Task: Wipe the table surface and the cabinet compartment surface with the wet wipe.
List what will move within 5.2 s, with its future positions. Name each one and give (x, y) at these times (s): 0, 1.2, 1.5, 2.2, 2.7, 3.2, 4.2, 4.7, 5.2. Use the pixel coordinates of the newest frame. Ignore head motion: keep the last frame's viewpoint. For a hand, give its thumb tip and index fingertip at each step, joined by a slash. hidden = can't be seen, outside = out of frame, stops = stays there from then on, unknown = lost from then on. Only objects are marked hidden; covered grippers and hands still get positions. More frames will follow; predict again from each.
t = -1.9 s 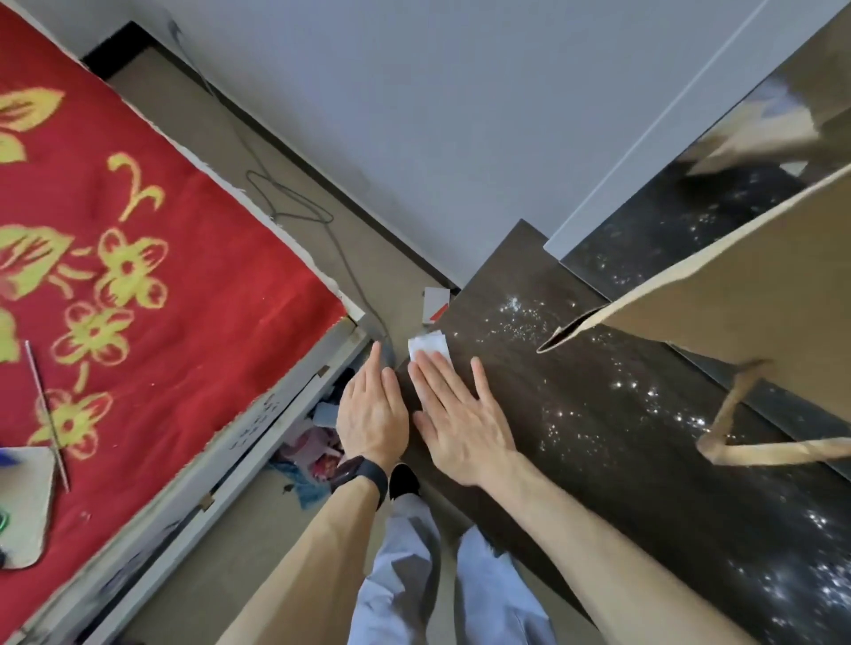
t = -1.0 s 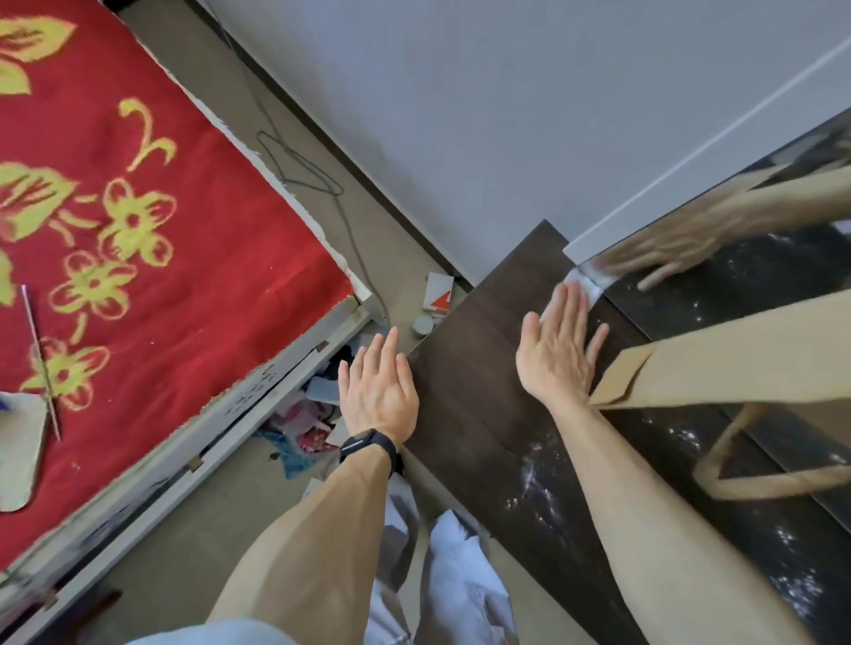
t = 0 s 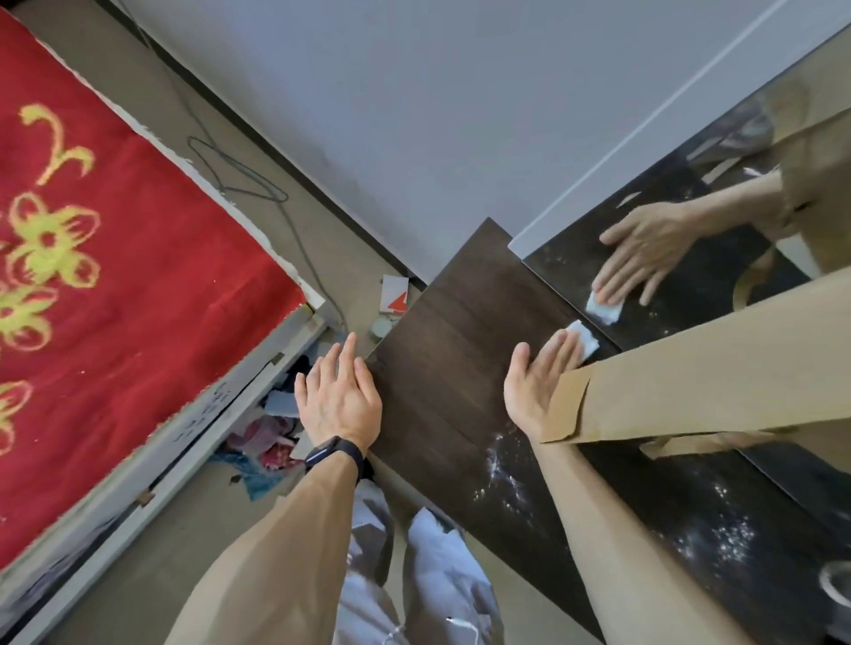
white wet wipe: (580, 340) (596, 495) (466, 430) (491, 415) (589, 409) (638, 392) (754, 480) (714, 501) (598, 521)
left hand: (354, 361)/(347, 340) (399, 442)/(389, 391) (402, 446)/(391, 391) (401, 445)/(395, 378) (467, 436)/(452, 369) (471, 436)/(457, 357) (552, 475)/(540, 407) (517, 498)/(525, 442) (452, 509)/(474, 454)
right hand: (523, 327)/(570, 314) (541, 505)/(581, 488) (416, 475)/(449, 434) (450, 461)/(479, 410) (536, 436)/(571, 400) (586, 417)/(617, 386) (695, 478)/(729, 468) (662, 514)/(689, 496) (553, 547)/(584, 515)

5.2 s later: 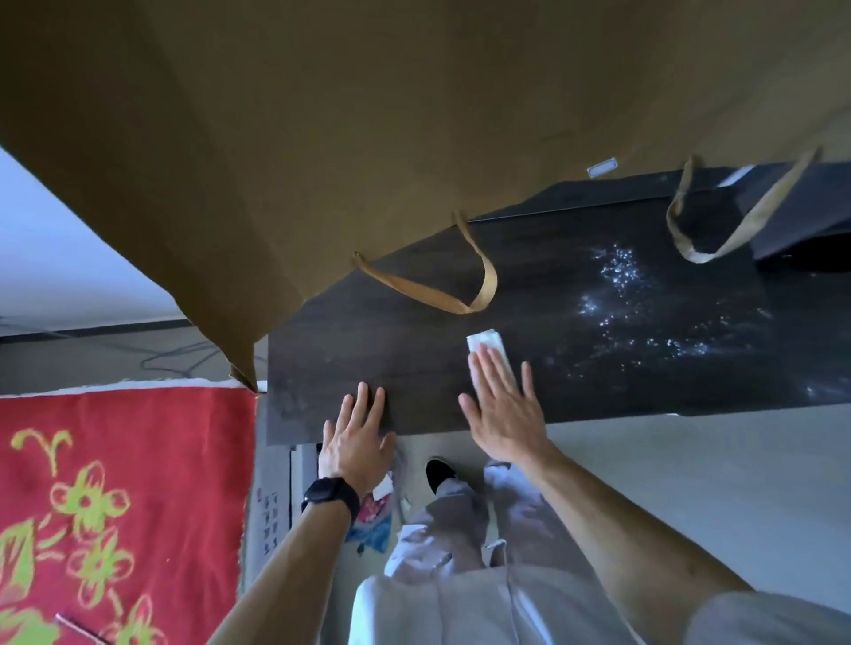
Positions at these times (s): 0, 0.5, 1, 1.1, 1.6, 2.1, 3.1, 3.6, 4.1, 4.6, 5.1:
white wet wipe: (487, 347) (405, 384) (550, 367) (514, 364) (599, 346) (674, 292) (598, 236) (791, 334) (667, 281) (656, 345) (788, 343)
left hand: (390, 429)/(377, 384) (369, 446)/(373, 390) (447, 425)/(447, 367) (466, 416)/(466, 361) (522, 381)/(501, 342) (523, 377)/(503, 336) (542, 358)/(504, 318) (596, 359)/(560, 300) (591, 362)/(557, 302) (592, 360)/(559, 300) (578, 374)/(546, 328)
right hand: (467, 391)/(479, 352) (392, 433)/(399, 391) (522, 405)/(544, 368) (493, 410)/(503, 369) (587, 395)/(591, 354) (640, 338)/(656, 302) (576, 278)/(586, 245) (732, 341)/(762, 336) (642, 321)/(656, 288) (629, 391)/(643, 353) (724, 365)/(759, 348)

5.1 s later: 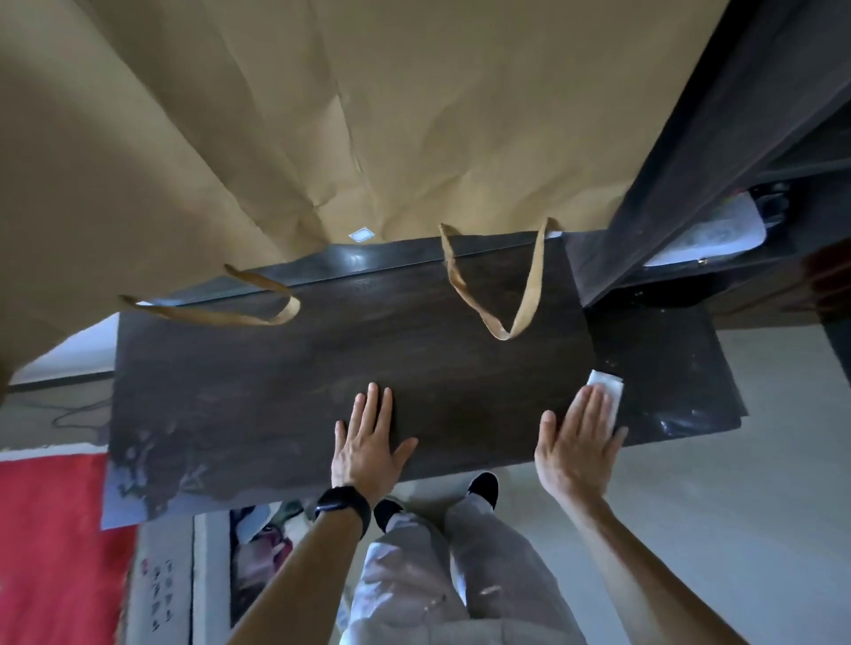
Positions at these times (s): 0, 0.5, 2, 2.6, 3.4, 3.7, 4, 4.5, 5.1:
white wet wipe: (605, 390) (383, 342) (481, 397) (627, 465) (595, 399) (592, 404) (588, 415) (572, 353) (627, 340)
left hand: (411, 432)/(383, 386) (277, 493)/(257, 455) (400, 469)/(399, 419) (609, 394)/(573, 358) (599, 386)/(572, 349) stops
right hand: (550, 415)/(587, 393) (372, 386)/(377, 349) (461, 446)/(471, 404) (627, 436)/(620, 432) (617, 429)/(609, 395) (610, 435)/(602, 402) (612, 440)/(591, 414) (581, 389)/(574, 351) (625, 358)/(632, 327)

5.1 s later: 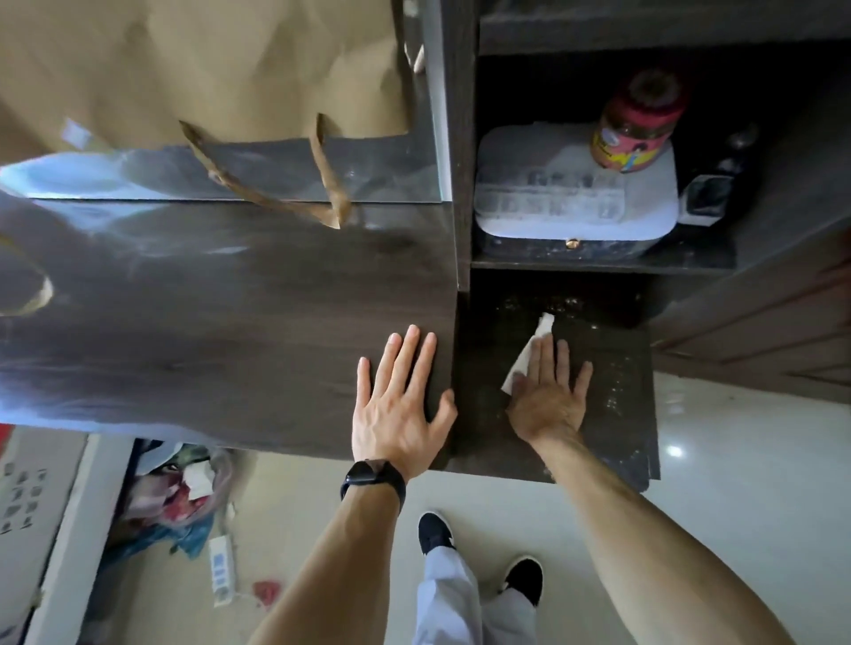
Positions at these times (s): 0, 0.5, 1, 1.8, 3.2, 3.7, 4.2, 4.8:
white wet wipe: (529, 351) (462, 343) (462, 376) (460, 446) (459, 423) (461, 413) (537, 413) (649, 436)
right hand: (520, 371)/(541, 337) (462, 377)/(463, 333) (469, 414)/(461, 380) (477, 495)/(463, 446) (472, 489)/(465, 431) (469, 481)/(467, 428) (518, 466)/(539, 429) (613, 465)/(648, 449)

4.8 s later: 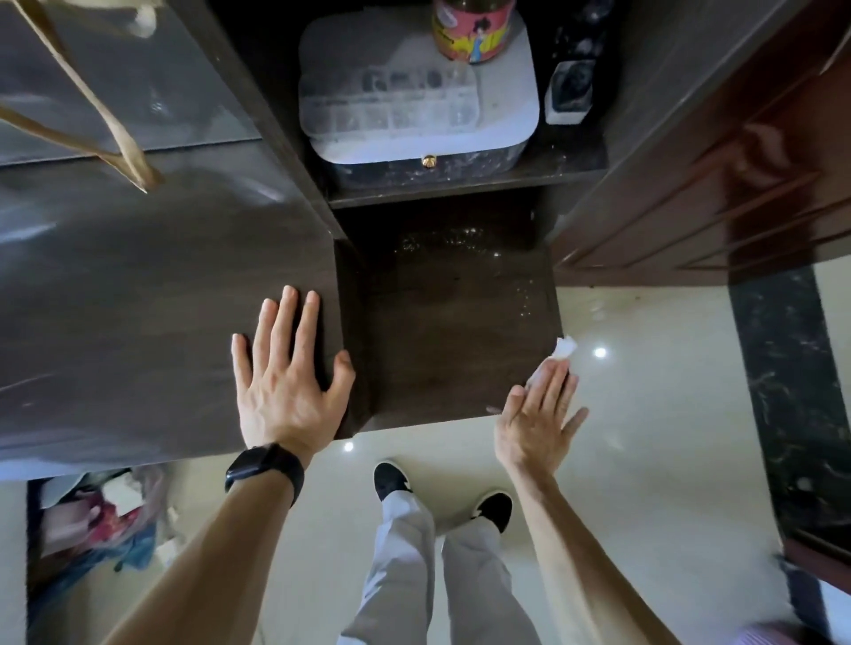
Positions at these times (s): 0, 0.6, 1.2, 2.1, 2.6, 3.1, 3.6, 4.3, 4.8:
white wet wipe: (557, 354) (553, 424) (430, 374) (432, 326) (386, 288) (404, 220) (543, 282) (544, 406) (551, 415)
left hand: (336, 352)/(304, 296) (338, 353)/(303, 297) (335, 352)/(302, 297) (334, 328)/(299, 294) (336, 302)/(299, 256) stops
right hand: (528, 389)/(558, 366) (538, 448)/(544, 426) (450, 435)/(432, 390) (433, 372)/(437, 345) (387, 336)/(391, 292) (379, 264)/(411, 215) (480, 297)/(542, 289) (540, 410)/(551, 393) (569, 403)/(567, 397)

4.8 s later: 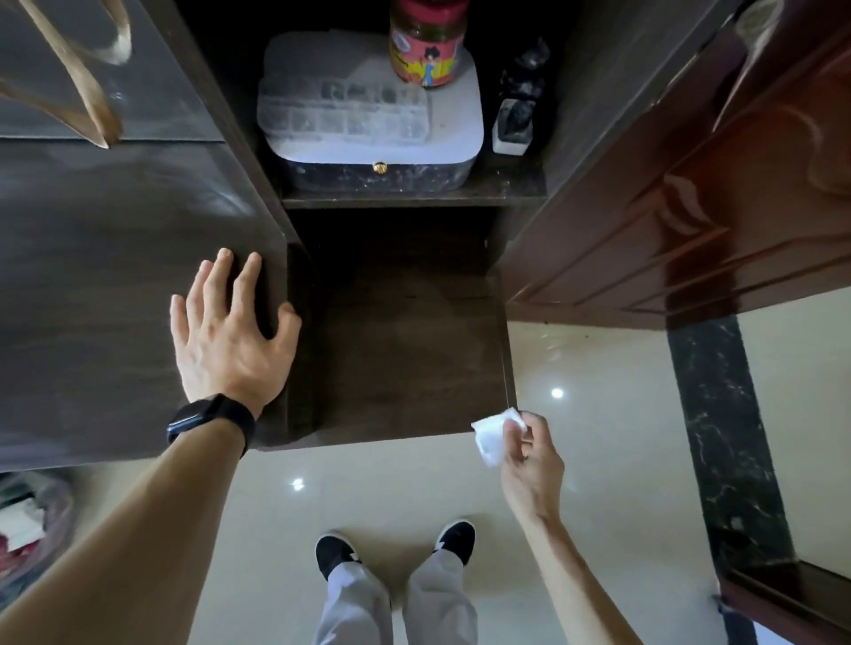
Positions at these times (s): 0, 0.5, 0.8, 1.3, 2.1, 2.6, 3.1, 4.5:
white wet wipe: (496, 435) (490, 289) (498, 287) (494, 285) (509, 435) (488, 290) (412, 280) (449, 286)
right hand: (514, 422)/(512, 417) (489, 285)/(494, 281) (496, 279)/(503, 278) (494, 295)/(492, 286) (517, 424)/(507, 419) (488, 284)/(491, 281) (424, 295)/(416, 275) (454, 296)/(451, 289)

